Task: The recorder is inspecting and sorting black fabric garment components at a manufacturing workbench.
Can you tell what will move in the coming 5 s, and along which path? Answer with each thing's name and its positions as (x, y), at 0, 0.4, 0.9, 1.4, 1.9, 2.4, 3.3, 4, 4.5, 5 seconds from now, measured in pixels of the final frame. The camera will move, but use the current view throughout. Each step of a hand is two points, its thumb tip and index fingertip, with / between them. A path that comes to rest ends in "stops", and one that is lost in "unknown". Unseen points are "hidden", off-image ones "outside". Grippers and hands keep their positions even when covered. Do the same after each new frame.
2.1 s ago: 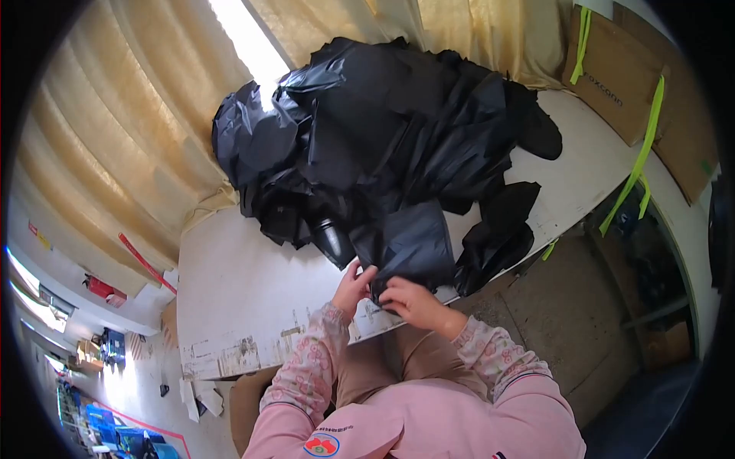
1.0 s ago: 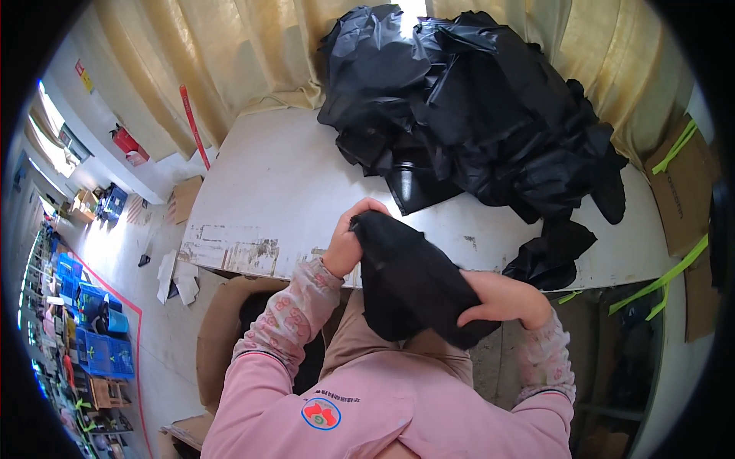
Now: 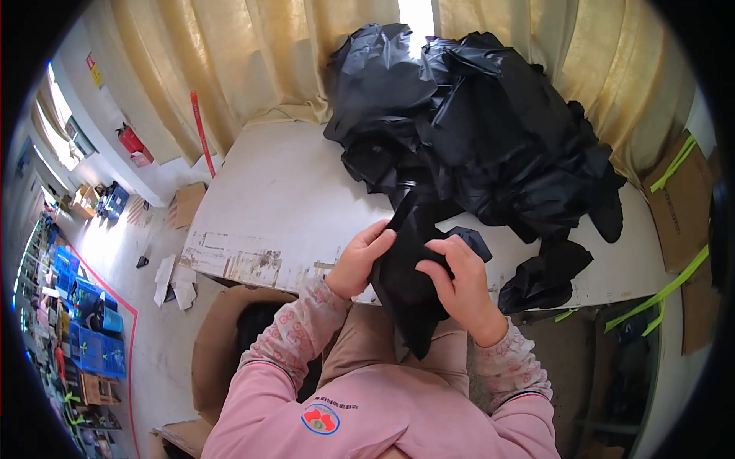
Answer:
black fabric panel with mesh: (413, 275) (332, 282) (410, 253) (382, 224) (388, 269) (374, 257) (388, 257) (369, 256) (420, 270) (420, 270)
black fabric panel with mesh: (546, 275) (546, 275) (546, 275) (546, 275) (546, 275) (546, 275) (546, 275) (546, 275) (559, 273) (459, 266)
left hand: (392, 232)/(407, 224) (366, 221)/(381, 219) (321, 235)/(344, 231) (379, 253)/(405, 257) (272, 221)/(302, 229) (285, 220)/(275, 211) (380, 321)/(393, 284) (354, 314)/(365, 278) (421, 288)/(429, 251) (431, 220)/(437, 217)
right hand: (423, 265)/(430, 249) (453, 247)/(455, 237) (475, 193)/(479, 190) (499, 143)/(481, 146) (491, 220)/(494, 220) (441, 253)/(450, 245) (442, 306)/(448, 314) (480, 278)/(487, 268) (556, 247)/(558, 242) (442, 271)/(446, 256)

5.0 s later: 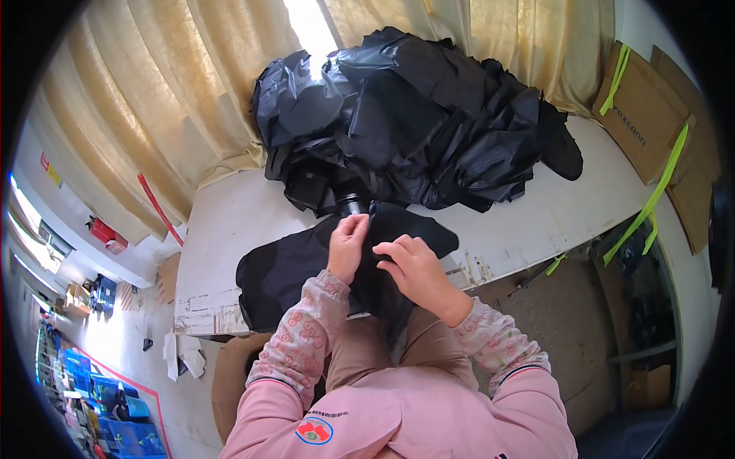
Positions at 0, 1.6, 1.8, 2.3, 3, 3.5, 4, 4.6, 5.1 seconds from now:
black fabric panel with mesh: (393, 258) (423, 242) (427, 253) (419, 283) (409, 271) (391, 253) (390, 270) (415, 200) (373, 286)
left hand: (368, 224)/(374, 219) (401, 272)/(386, 212) (399, 252)/(392, 209) (379, 240)/(391, 235) (364, 261)/(376, 231) (345, 221)/(347, 210) (333, 206)/(347, 202) (398, 284)/(411, 273) (294, 251)/(337, 257)
right hand: (384, 268)/(381, 253) (425, 243)/(435, 230) (392, 277)/(408, 257) (467, 241)/(465, 229) (447, 228)/(456, 190) (423, 246)/(426, 228) (430, 239)/(435, 224) (499, 127)/(487, 122) (453, 241)/(459, 236)

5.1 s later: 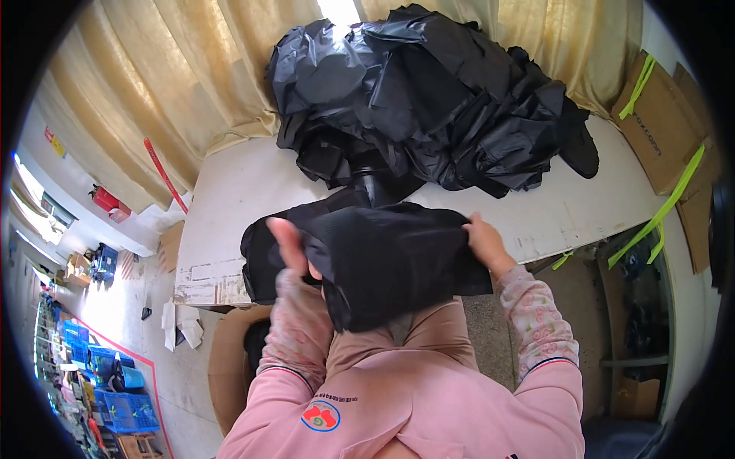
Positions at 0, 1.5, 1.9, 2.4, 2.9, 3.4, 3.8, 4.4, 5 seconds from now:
black fabric panel with mesh: (390, 262) (314, 248) (316, 246) (317, 247) (313, 242) (318, 238) (309, 244) stops
black fabric panel with mesh: hidden hidden hidden hidden hidden (470, 55) (469, 56) (441, 156) (424, 177)
heap of black fabric pieces: (427, 103) (427, 103) (427, 103) (427, 103) (427, 103) (427, 103) (439, 97) (462, 103) (451, 117)
left hand: (311, 218)/(357, 228) (260, 276)/(252, 280) (246, 271)/(245, 274) (249, 274)/(249, 281) (268, 259)/(255, 249) (377, 278)/(370, 251) (374, 282)/(367, 255) unknown
right hand: (470, 223)/(477, 219) (386, 250)/(399, 239) (386, 247)/(389, 243) (385, 270)/(395, 265) (380, 275)/(389, 251) (451, 176)/(479, 160) (462, 125)/(490, 92) (506, 196)/(502, 189) (495, 229)/(513, 205)

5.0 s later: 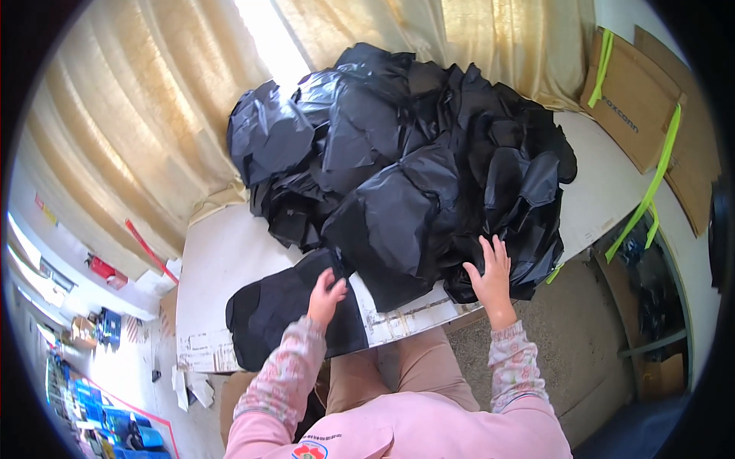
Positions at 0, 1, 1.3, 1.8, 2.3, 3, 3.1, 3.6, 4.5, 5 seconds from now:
black fabric panel with mesh: (390, 229) (353, 268) (377, 283) (370, 334) (388, 352) (379, 341) (366, 351) (332, 331) (368, 343) (363, 338)
left hand: (346, 282)/(335, 272) (317, 261)/(322, 249) (329, 333)/(312, 249) (325, 311)/(334, 286) (331, 325)/(377, 318) (309, 310)/(370, 322) (282, 306)/(354, 311) (259, 292)/(331, 283) (324, 281)/(360, 288) (294, 289)/(300, 272)
right hand: (469, 270)/(484, 241) (430, 263)/(409, 201) (405, 270)/(389, 246) (389, 332)/(381, 313) (398, 291)/(395, 285) (431, 243)/(425, 230) (429, 245)/(427, 228) (425, 290)/(415, 262) (370, 315)/(369, 297) (393, 327)/(391, 299)

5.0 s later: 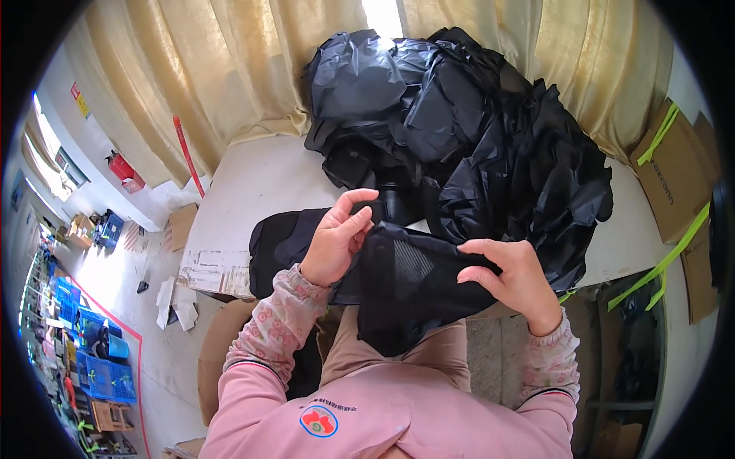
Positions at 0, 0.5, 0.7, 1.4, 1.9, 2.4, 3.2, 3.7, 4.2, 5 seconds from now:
black fabric panel with mesh: (416, 285) (431, 305) (446, 305) (451, 219) (407, 233) (397, 248) (394, 246) (380, 262) (388, 239) (297, 223)
left hand: (371, 215)/(379, 201) (372, 228)/(374, 242) (387, 258)/(394, 231) (335, 257)/(350, 251) (373, 238)/(396, 235) (349, 270)/(371, 289) (277, 233)/(313, 229) (298, 235)/(331, 233) (256, 234)/(276, 228) (382, 278)/(408, 287)
right hand: (465, 274)/(470, 247) (472, 290)/(488, 271) (481, 280)/(498, 266) (513, 155)/(501, 166) (482, 157)/(463, 163) (480, 201)/(481, 213) (486, 191)/(487, 209) (454, 205)/(455, 222) (500, 218)/(492, 203) (238, 144)/(250, 119)

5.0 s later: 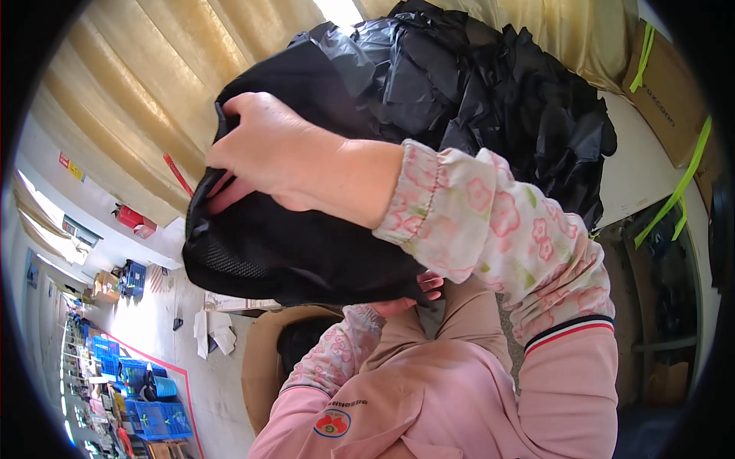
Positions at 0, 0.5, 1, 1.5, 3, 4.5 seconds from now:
black fabric panel with mesh: (293, 224) (318, 197) (338, 243) stops
black fabric panel: hidden hidden hidden hidden (400, 177) (456, 255)
left hand: (393, 260)/(421, 263) (270, 249)/(278, 246) (312, 252)/(302, 238) (397, 298)/(399, 263) (412, 243)/(423, 229) (417, 271)/(427, 249)
right hand: (206, 165)/(217, 140) (306, 130)/(287, 92) (403, 247)/(407, 233) (384, 181)/(390, 189) (446, 269)/(434, 266) (485, 219)/(479, 214)

